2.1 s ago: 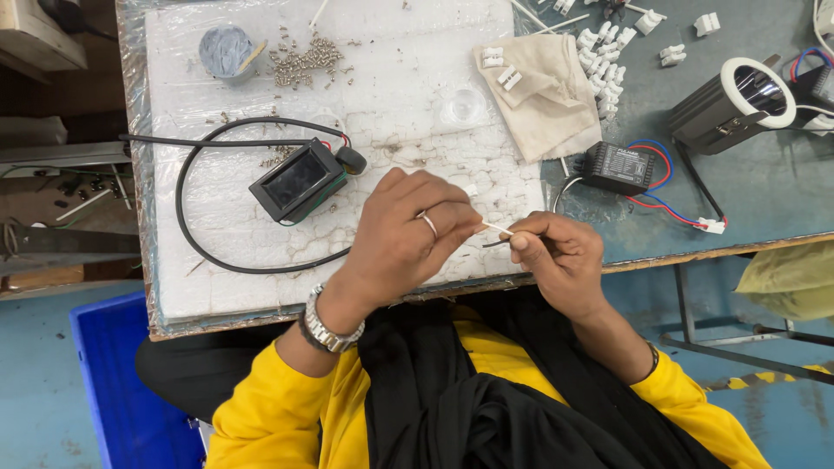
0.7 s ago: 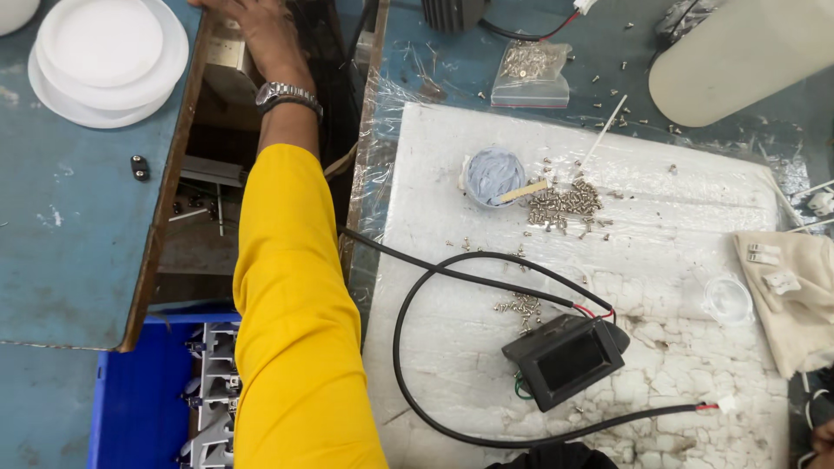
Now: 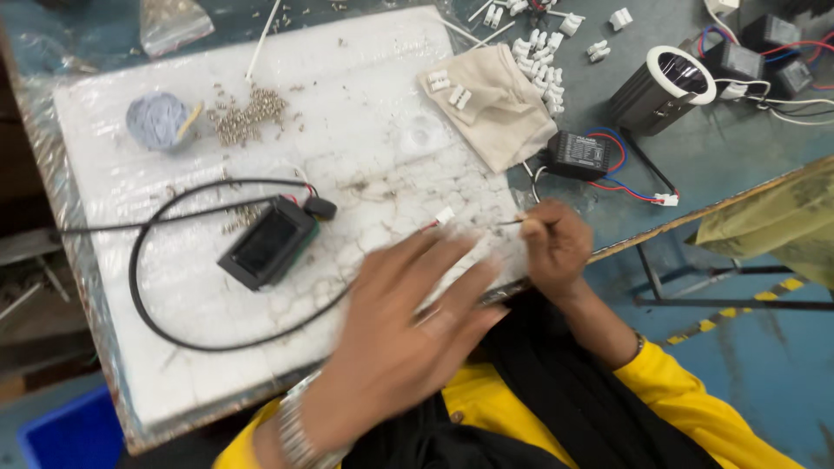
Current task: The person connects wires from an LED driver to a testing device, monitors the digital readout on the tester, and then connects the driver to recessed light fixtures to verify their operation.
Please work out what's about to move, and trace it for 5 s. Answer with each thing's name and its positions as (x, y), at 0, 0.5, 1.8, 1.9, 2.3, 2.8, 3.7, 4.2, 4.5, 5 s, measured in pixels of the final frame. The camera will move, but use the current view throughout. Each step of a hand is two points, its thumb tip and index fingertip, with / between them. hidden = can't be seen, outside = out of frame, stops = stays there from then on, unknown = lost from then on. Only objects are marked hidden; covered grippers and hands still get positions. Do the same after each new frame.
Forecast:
black LED driver with wires: (577, 155) (627, 179) (614, 167) (612, 167) (613, 167) (614, 166) (619, 175) stops
black tester cable with white connector: (152, 328) (152, 328) (152, 328) (152, 328) (152, 328) (152, 328) (194, 351) stops
left hand: (478, 322)/(476, 264) (542, 317)/(528, 317) (490, 273)/(484, 243) (489, 263)/(490, 234) (532, 271)/(533, 255) (517, 265)/(517, 243) (480, 262)/(467, 246) (483, 280)/(473, 255) stops
right hand: (528, 224)/(531, 223) (536, 304)/(541, 297) (555, 250)/(556, 249) (555, 247)/(557, 245) (561, 241)/(562, 241) (556, 238)/(554, 236) (550, 236)/(554, 234) (532, 246)/(536, 242) (524, 252)/(528, 248) (518, 252)/(522, 250)

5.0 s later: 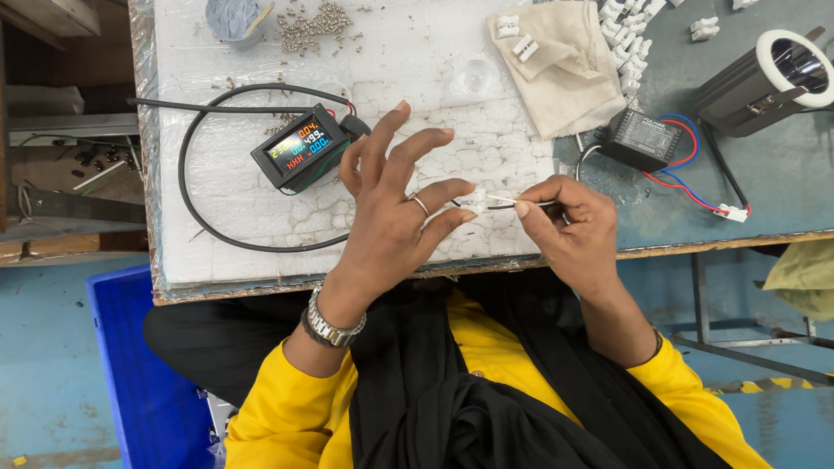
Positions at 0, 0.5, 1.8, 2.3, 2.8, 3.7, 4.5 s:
black LED driver with wires: (641, 139) (636, 139) (657, 126) (643, 125) (642, 145) (649, 141) (680, 134)
black tester cable with white connector: (198, 220) (198, 223) (219, 202) (198, 209) (193, 260) (191, 254) (207, 224)
left hand: (473, 220)/(465, 193) (473, 222)/(466, 202) (470, 217)/(470, 196) (469, 219)/(469, 192) (474, 231)/(472, 201) (476, 229)/(474, 199) (546, 210)/(547, 189)
right hand: (520, 205)/(525, 204) (518, 211)/(522, 209) (515, 212)/(520, 210) (522, 208)/(523, 205) (528, 211)/(531, 208) (530, 208)/(533, 204) (550, 204)/(547, 200)

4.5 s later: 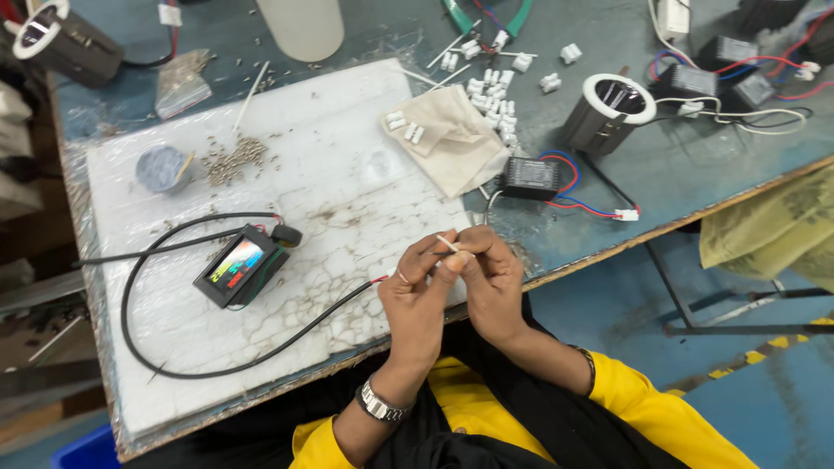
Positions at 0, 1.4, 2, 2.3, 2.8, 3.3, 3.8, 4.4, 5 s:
black LED driver with wires: (532, 177) (532, 187) (524, 184) (519, 182) (517, 185) (516, 187) (512, 186) (556, 175) (603, 166)
black downlight with white rim: (607, 115) (607, 115) (607, 115) (607, 115) (607, 115) (607, 115) (607, 115) (603, 133) (706, 139)
small white push connector: hidden (517, 121) (496, 244) (493, 242) (487, 246) (488, 249) (487, 247) (512, 250) (668, 326)
left hand: (453, 261)/(451, 243) (466, 258)/(462, 258) (461, 253)/(454, 257) (464, 256)/(457, 257) (463, 254)/(463, 242) (464, 257)/(462, 256) (470, 263)/(466, 260) (486, 282)/(488, 260) (614, 282)/(647, 260)
right hand: (456, 254)/(454, 252) (512, 133)/(509, 114) (496, 254)/(490, 233) (488, 254)/(491, 225) (491, 253)/(491, 238) (494, 253)/(491, 241) (485, 257)/(498, 234) (584, 156)/(625, 120) (735, 125)/(755, 130)

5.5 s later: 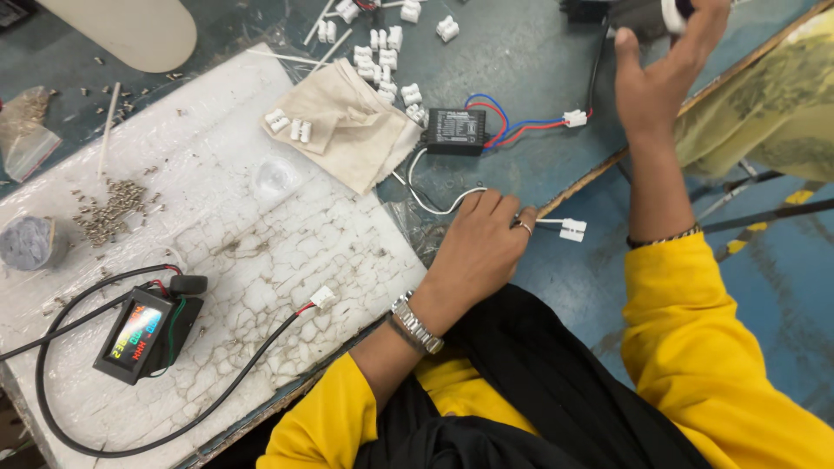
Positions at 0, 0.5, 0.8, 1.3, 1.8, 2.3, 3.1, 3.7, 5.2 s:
black LED driver with wires: (456, 130) (490, 110) (511, 97) (548, 74) (575, 71) (575, 71) (575, 71) (575, 71) outside
black downlight with white rim: (648, 16) (665, 15) (677, 13) (714, 20) (735, 13) (736, 13) (724, 19) (720, 27) outside
small white push connector: (572, 231) (511, 81) (505, 27) (456, 124) (416, 203) (416, 203) (416, 203) (416, 203) hidden
left hand: (515, 234)/(530, 209) (477, 137)/(484, 93) (518, 103)/(516, 85) (541, 100)/(521, 47) (649, 58)/(636, 14) (622, 34)/(633, 44) (602, 48)/(623, 48) (627, 53)/(623, 45) (595, 100)/(577, 29)
right hand: (627, 36)/outside (644, 49)/outside (623, 59)/outside (709, 33)/(729, 27) (752, 45)/(744, 24) (762, 46)/(741, 15) (750, 50)/(725, 20) (726, 69)/(726, 45) outside

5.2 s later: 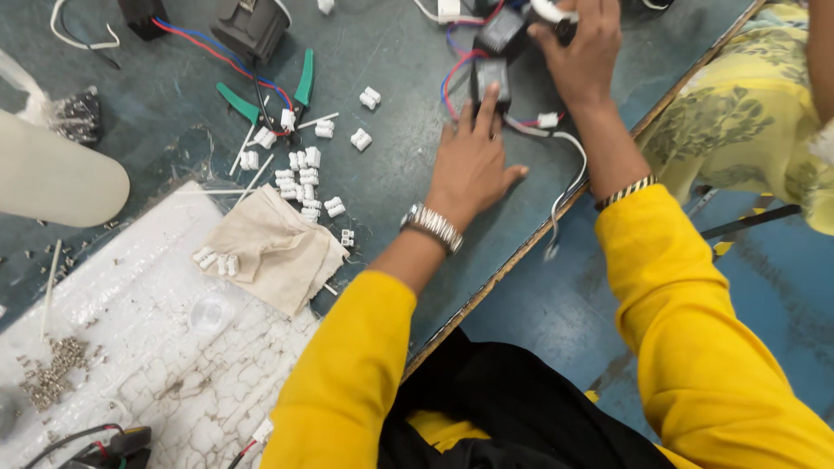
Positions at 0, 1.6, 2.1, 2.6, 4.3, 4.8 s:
black LED driver with wires: (491, 85) (434, 98) hidden hidden hidden hidden
black LED driver with wires: (143, 16) hidden hidden (182, 68) (115, 377) (211, 338)
left hand: (521, 172)/(490, 114) (409, 409)/(420, 418) (398, 396)/(412, 379) (414, 411)/(428, 379) outside (306, 248)/(283, 226)

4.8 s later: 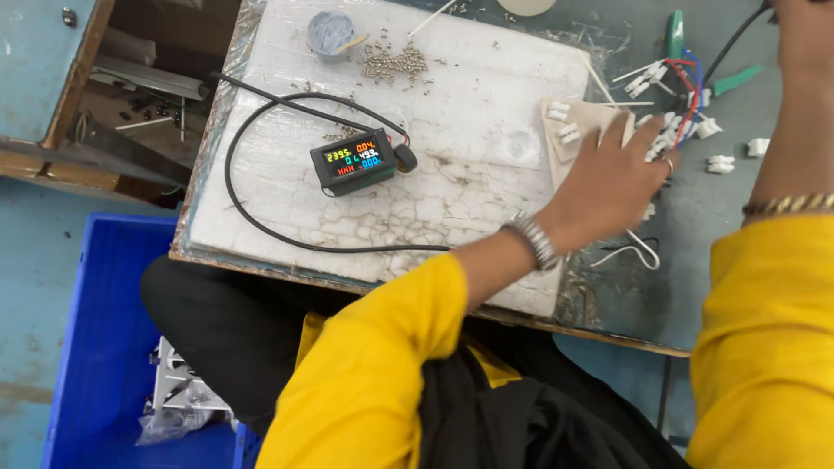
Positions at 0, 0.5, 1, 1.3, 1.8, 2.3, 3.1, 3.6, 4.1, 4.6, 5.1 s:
black LED driver with wires: (629, 182) (671, 225) (708, 263) (682, 255) (641, 242) (655, 238) (663, 250) (676, 247) (662, 246) (675, 272) (670, 267)
black downlight with white rim: hidden outside outside outside (815, 223) (816, 225) (825, 241) stops
left hand: (652, 191)/(663, 160) (682, 221)/(687, 186) (683, 280)/(695, 235) (611, 262)/(617, 223) (589, 263)/(636, 203) (572, 272)/(591, 202) (591, 264)/(605, 215) (529, 231)/(521, 239) (477, 250)/(477, 237) (437, 273)/(447, 258) (514, 301)/(505, 291)
right hand: (775, 9)/(784, 3) (829, 230)/outside (787, 263)/(830, 229) (778, 264)/outside (773, 245)/(821, 204) (778, 236)/(821, 230) (611, 263)/(631, 206) (639, 274)/(643, 230) (637, 262)/(644, 231) (637, 269)/(643, 236) (532, 296)/(527, 284)

